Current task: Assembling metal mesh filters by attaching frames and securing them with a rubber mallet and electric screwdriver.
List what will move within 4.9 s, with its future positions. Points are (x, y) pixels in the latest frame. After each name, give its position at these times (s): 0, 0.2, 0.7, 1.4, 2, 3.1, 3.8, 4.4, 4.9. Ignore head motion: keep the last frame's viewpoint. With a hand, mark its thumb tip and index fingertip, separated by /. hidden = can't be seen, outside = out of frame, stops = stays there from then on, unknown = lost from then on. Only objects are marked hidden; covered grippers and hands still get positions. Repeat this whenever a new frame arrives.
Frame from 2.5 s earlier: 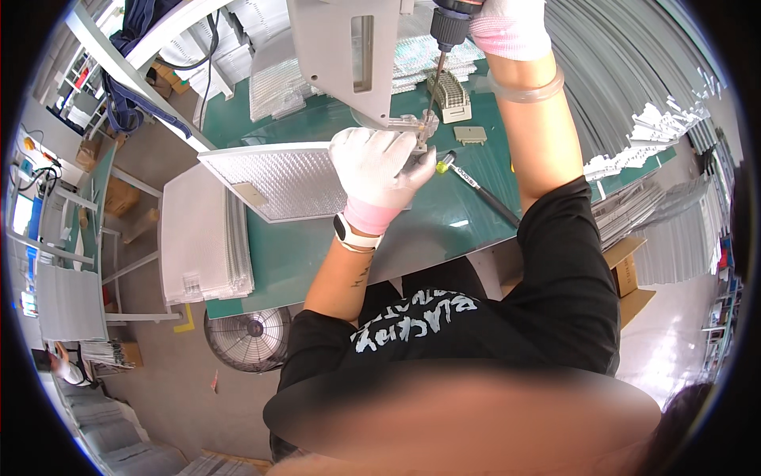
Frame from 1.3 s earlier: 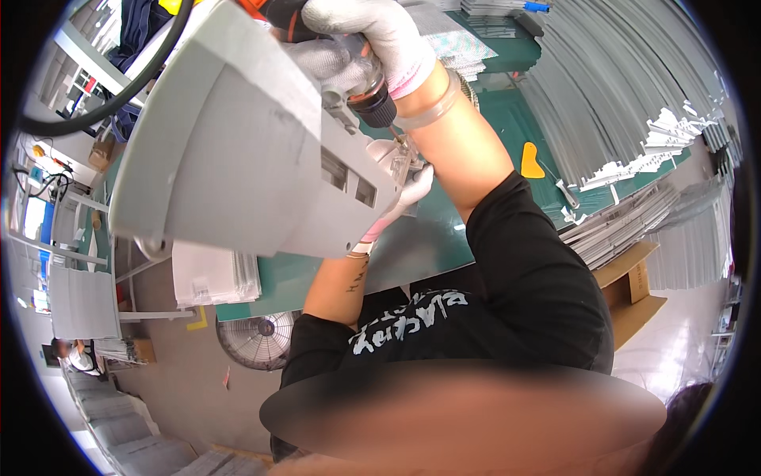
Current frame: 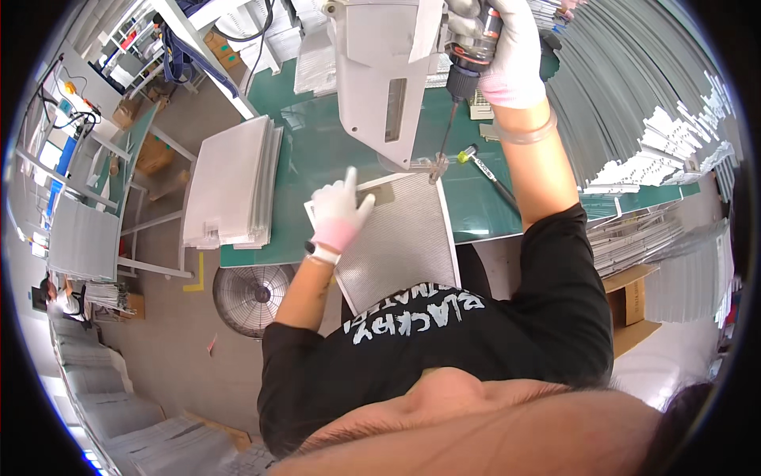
orange electric screwdriver with gray screw feeder: (473, 42) (469, 70) (464, 105) (474, 120) (475, 93) (591, 9) outside stops
framed metal mesh filter: (392, 244) (413, 250) (423, 264) (442, 268) (432, 260) (390, 187) (415, 198) hidden hidden
left hand: (370, 201)/(358, 177) (392, 220)/(391, 206) (416, 254)/(413, 233) (430, 261)/(430, 237) (423, 247)/(420, 221) (369, 117)/(354, 119) (434, 146)/(423, 130) (248, 213)/(223, 210) (204, 207)/(194, 207)
right hand: outside/(470, 6) (516, 46)/(484, 59) (457, 51)/(439, 75) (446, 148)/(412, 105) (480, 75)/(439, 73) (576, 25)/outside (485, 151)/(465, 113) unknown

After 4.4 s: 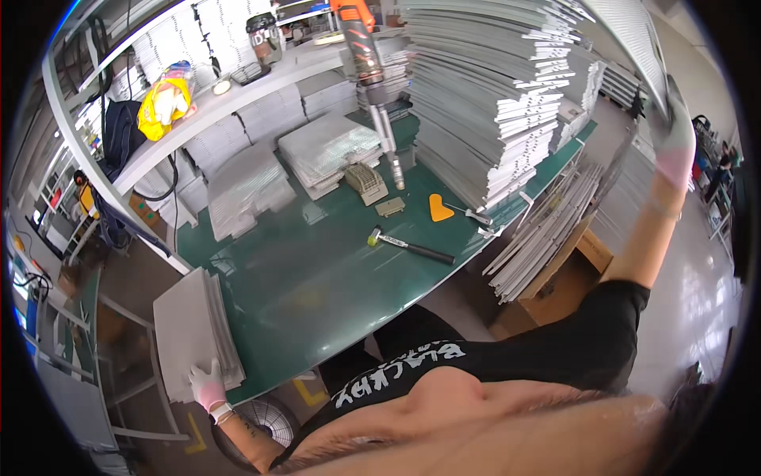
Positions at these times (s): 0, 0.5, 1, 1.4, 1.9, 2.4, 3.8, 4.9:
notched fine metal mesh sheet: (187, 333) (183, 336) (297, 278) (314, 289) stops
notched coarse metal mesh sheet: (247, 187) (247, 187) (247, 187) (247, 187) (245, 179) (233, 173) (238, 196) (304, 283)
left hand: (215, 360)/(192, 364) (175, 364)/(166, 367) (342, 353)/(313, 338) (261, 276)/(250, 263) (230, 208)/(217, 209) (198, 211)/(201, 212) (210, 248)/(187, 236) (302, 338)/(268, 322)
right hand: (668, 97)/(663, 82) outside (375, 276)/(363, 258) (316, 250)/(309, 232) (264, 190)/(272, 166) (263, 141)/(272, 118) (292, 180)/(287, 164) (367, 304)/(358, 276)

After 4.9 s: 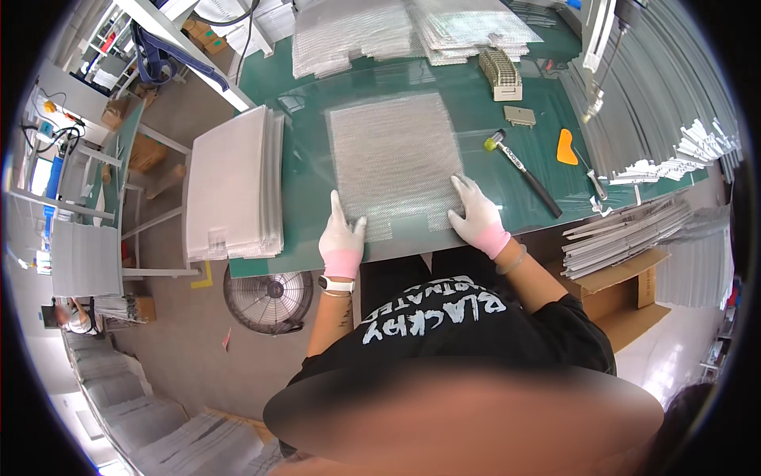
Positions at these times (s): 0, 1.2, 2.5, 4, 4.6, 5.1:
notched coarse metal mesh sheet: (394, 161) (409, 165) hidden hidden hidden hidden
notched shiny metal mesh sheet: (470, 21) (459, 7) (407, 152) (415, 188) stops
gray-green plastic latch handle: (520, 115) (520, 115) (520, 115) (509, 160) (440, 265) (437, 268)
left hand: (364, 219)/(331, 189) (358, 221)/(331, 190) (384, 208)/(351, 177) (422, 288)/(423, 281) (418, 270)/(422, 259) (427, 263)/(434, 271)
right hand: (453, 211)/(457, 176) (481, 5)/(515, 5) (466, 188)/(484, 141) (505, 179)/(510, 159) (443, 261)/(440, 262) (459, 247)/(454, 253)

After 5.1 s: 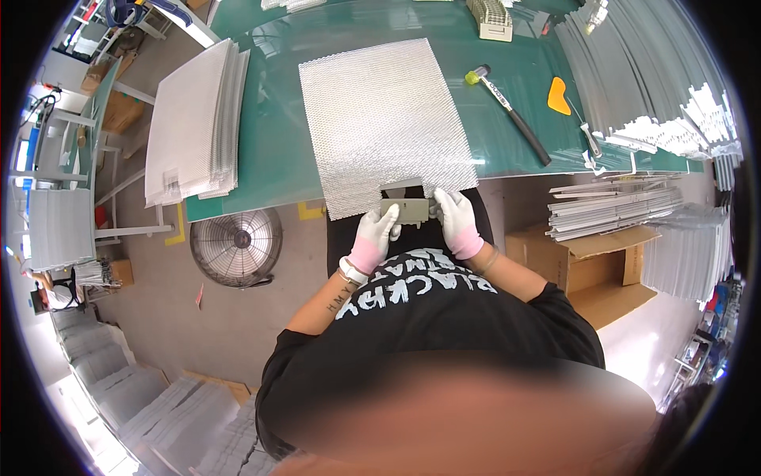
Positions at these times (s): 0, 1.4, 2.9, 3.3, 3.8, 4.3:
notched shiny metal mesh sheet: (384, 125) (397, 121) (411, 144) (412, 144) (414, 143) (424, 106)
gray-green plastic latch handle: (407, 211) (433, 199) (458, 210) (458, 206) (453, 209) (447, 169)
left hand: (396, 206)/(404, 216) (428, 167)/(434, 129) (433, 199)/(447, 163) (431, 197)/(447, 166) (433, 195)/(448, 168) (432, 176)/(437, 138)
right hand: (433, 190)/(428, 198) (443, 188)/(427, 190) (457, 189)/(451, 188) (448, 189)/(442, 193) (456, 182)/(444, 185) (505, 218)/(501, 211)

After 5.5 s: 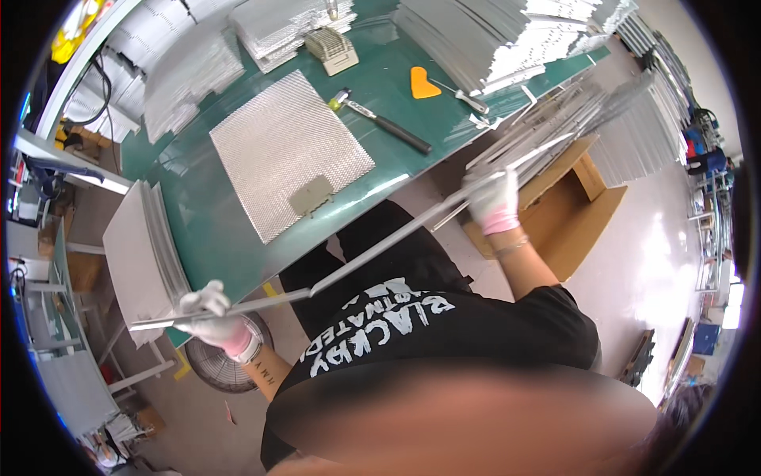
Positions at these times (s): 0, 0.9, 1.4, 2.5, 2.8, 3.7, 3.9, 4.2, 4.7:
notched shiny metal mesh sheet: (289, 151) (289, 151) (249, 164) (242, 181) (226, 178) (128, 236) (91, 241) (90, 47) (140, 46)
gray-green plastic latch handle: (310, 195) (310, 195) (268, 209) (268, 229) (255, 243) (216, 349) (190, 360) (134, 204) (184, 142)
bendable aluminum frame strip: (386, 244) (401, 232) (392, 234) (392, 224) (390, 225) (357, 265) (339, 259) (336, 170) (338, 144)
left hand: (174, 330)/(199, 296) (327, 252)/(334, 239) (302, 161)/(309, 155) (215, 262)/(216, 253) (222, 275)/(206, 256) (189, 374)/(177, 350) (183, 364)/(158, 361) (124, 234)/(120, 230) (168, 188)/(158, 187)
right hand: (502, 163)/(493, 175) (353, 156)/(345, 149) (343, 174)/(329, 158) (317, 170)/(311, 166) (323, 166)/(307, 157) (268, 215)/(254, 213) (239, 215)/(231, 215) (271, 80)/(286, 79) (300, 71)/(325, 75)

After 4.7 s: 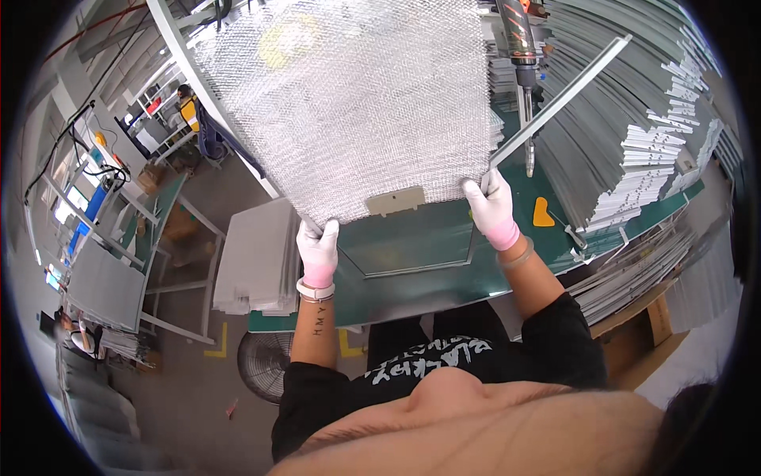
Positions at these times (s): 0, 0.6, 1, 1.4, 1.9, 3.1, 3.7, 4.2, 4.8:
notched shiny metal mesh sheet: (357, 107) (384, 133) (379, 138) (383, 161) (388, 190) (392, 202) (393, 205) (391, 205) (398, 222)
gray-green plastic latch handle: (395, 201) (402, 222) (404, 227) (407, 240) (405, 254) (408, 259) (406, 259) (406, 259) (407, 267)
left hand: (333, 218)/(325, 213) (313, 205)/(316, 202) (317, 209)/(313, 200) (327, 238)/(310, 218) (319, 223)/(314, 211) (299, 227)/(299, 214) (309, 232)/(305, 220) (311, 231)/(293, 218) (334, 253)/(313, 233)
right hand: (462, 181)/(478, 191) (472, 174)/(470, 162) (474, 170)/(471, 157) (470, 187)/(467, 170) (475, 167)/(476, 167) (469, 176)/(475, 171) (500, 169)/(491, 157) (472, 184)/(473, 169) (473, 212)/(476, 191)

